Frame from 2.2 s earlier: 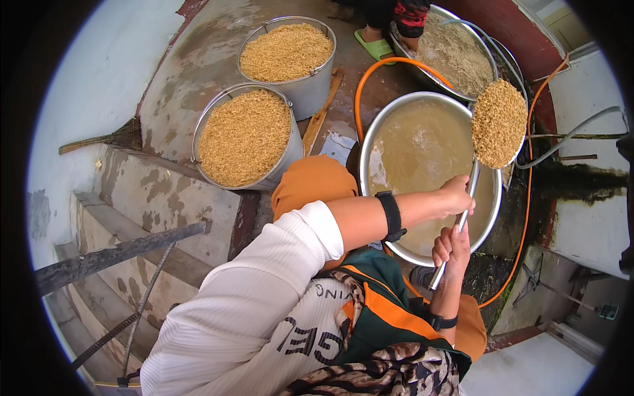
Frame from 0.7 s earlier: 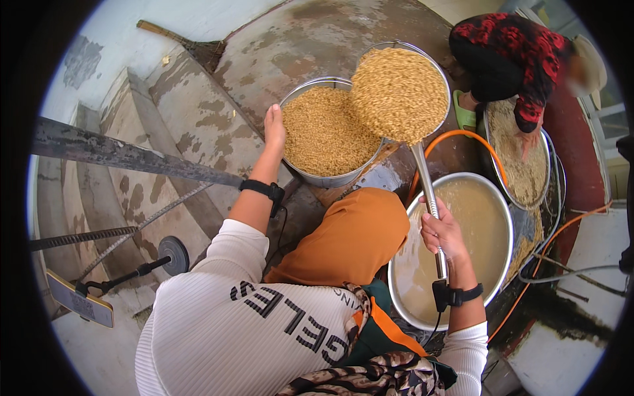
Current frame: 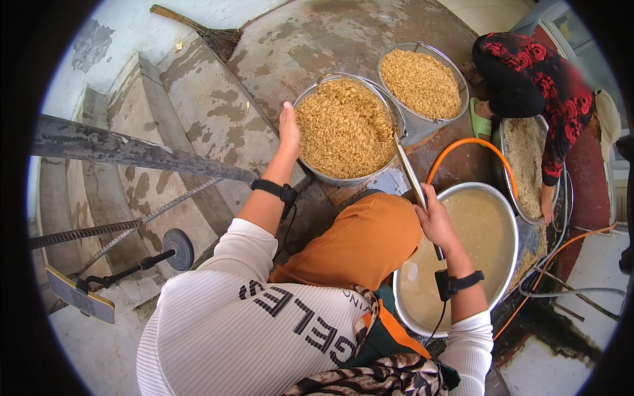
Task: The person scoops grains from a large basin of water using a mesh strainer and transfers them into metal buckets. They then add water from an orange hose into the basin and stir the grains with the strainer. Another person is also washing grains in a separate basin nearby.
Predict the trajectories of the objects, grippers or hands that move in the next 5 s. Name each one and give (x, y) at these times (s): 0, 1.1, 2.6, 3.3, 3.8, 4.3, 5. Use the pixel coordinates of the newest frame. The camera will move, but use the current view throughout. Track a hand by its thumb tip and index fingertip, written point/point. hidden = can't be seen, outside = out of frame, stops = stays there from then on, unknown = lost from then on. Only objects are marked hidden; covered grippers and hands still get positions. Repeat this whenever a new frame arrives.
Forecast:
long-handled metal mesh strainer: (384, 124) (488, 149) (473, 285) (473, 283) (470, 286) (476, 285) (478, 284)
left hand: (285, 103)/(291, 105) (354, 117)/(329, 96) (430, 111)/(441, 101) (407, 91)/(418, 79) (418, 90)/(421, 89) (415, 64)/(419, 64) (539, 249)/(560, 232)
right hand: (414, 206)/(421, 187) (461, 241)/(464, 226) (440, 314)/(440, 309) (442, 313)/(441, 308) (438, 315)/(438, 310) (443, 313)/(440, 307) (438, 305)/(442, 309)

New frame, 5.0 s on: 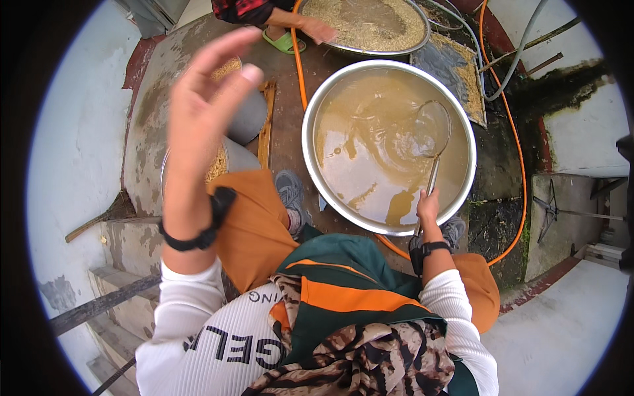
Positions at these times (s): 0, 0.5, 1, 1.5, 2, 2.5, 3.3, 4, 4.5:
long-handled metal mesh strainer: (432, 138) (407, 133) (365, 118) (405, 119) (431, 88) (428, 81) (420, 78) stops
left hand: (252, 76)/(254, 39) (311, 89)/(315, 75) (315, 93)/(319, 84) (374, 156)/(379, 141) (419, 172)/(421, 165) (420, 169)/(420, 156) stops
right hand: (422, 190)/(431, 188) (385, 166)/(391, 166) (367, 169)/(364, 168) (395, 197)/(394, 188) (399, 192)/(407, 172) (396, 185)/(405, 165) (393, 181)/(396, 166) stops

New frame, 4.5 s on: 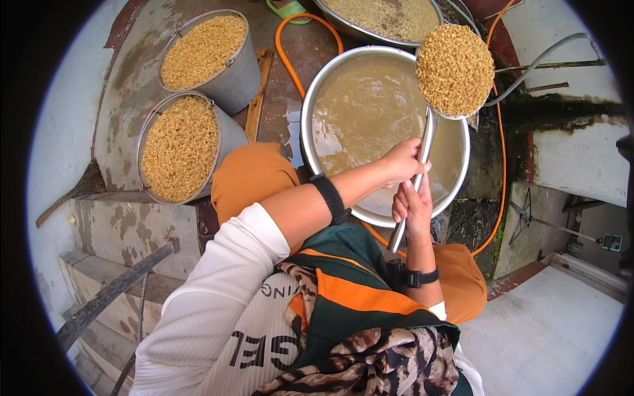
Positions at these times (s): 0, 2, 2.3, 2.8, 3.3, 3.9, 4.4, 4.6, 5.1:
right hand: (408, 179)/(410, 165) (413, 176)/(416, 157) (412, 175)/(417, 156) (413, 176)/(419, 156) (412, 177)/(424, 155) (413, 177)/(425, 155) unknown

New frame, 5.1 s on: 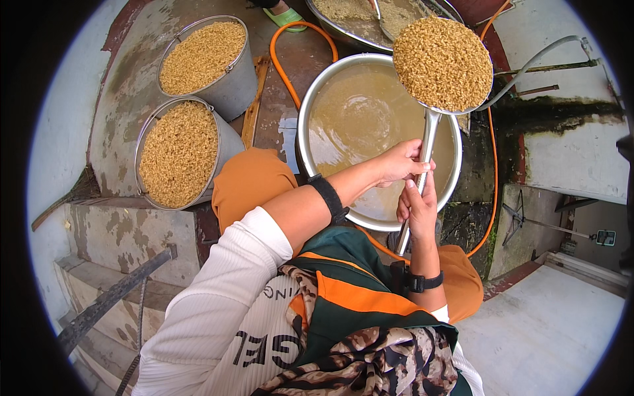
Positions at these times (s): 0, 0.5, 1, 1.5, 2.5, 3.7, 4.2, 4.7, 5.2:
long-handled metal mesh strainer: (441, 79) (441, 80) (441, 81) (440, 82) (437, 86) (230, 18) (205, 44) stops
left hand: (429, 166)/(432, 158) (428, 166)/(432, 158) (428, 167)/(431, 160) (427, 168)/(430, 161) (426, 168)/(428, 161) (142, 193)/(136, 196) (150, 193)/(148, 197) stops
right hand: (411, 180)/(417, 161) (412, 180)/(416, 163) (411, 181)/(418, 162) (411, 181)/(416, 164) (411, 183)/(413, 166) (267, 83)/(266, 76) (250, 93)/(250, 81) (253, 90)/(254, 72) (253, 87)/(254, 68)

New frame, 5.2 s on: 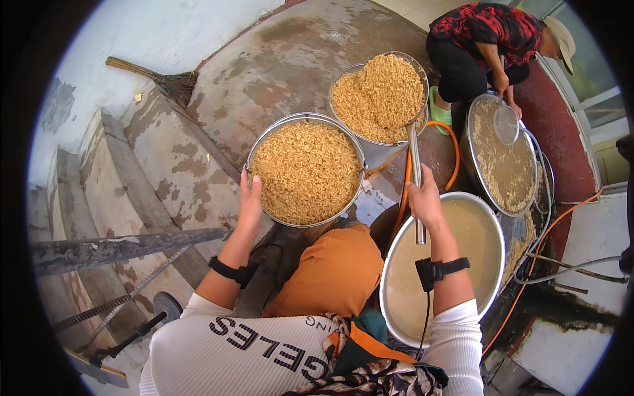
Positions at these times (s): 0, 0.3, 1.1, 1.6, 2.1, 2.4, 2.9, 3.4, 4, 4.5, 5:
long-handled metal mesh strainer: (398, 102) (405, 100) (414, 95) (420, 74) (439, 82) (490, 158) (447, 286) (471, 295) (487, 296) (452, 294) (445, 328)
right hand: (409, 182)/(417, 164) (411, 182)/(421, 165) (423, 178)/(438, 155) (428, 172)/(444, 149) (426, 171)/(435, 156) (464, 236)/(458, 222) (416, 309)/(411, 311) (422, 338)/(441, 336) (441, 333)/(439, 323) (425, 352)/(416, 342) (426, 360)/(421, 356)

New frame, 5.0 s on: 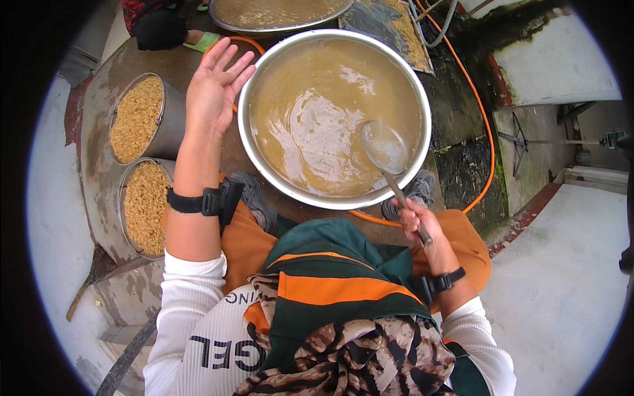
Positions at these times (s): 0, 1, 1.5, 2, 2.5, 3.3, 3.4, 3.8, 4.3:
long-handled metal mesh strainer: (384, 153) (272, 91) (386, 77) (279, 111) (363, 163) (334, 55) (309, 62) (289, 102) (414, 146)
left hand: (233, 66)/(229, 41) (201, 50)/(209, 46) (192, 54)/(203, 46) (194, 53)/(205, 44) (202, 52)/(210, 42) (202, 52)/(210, 44) (200, 52)/(208, 44) stops
right hand: (408, 198)/(397, 200) (312, 153)/(312, 148) (373, 137)/(377, 135) (330, 181)/(319, 175) (403, 218)/(387, 218) (337, 111)/(340, 108) (326, 122)/(328, 117) (346, 175)/(341, 165) (439, 208)/(443, 192)

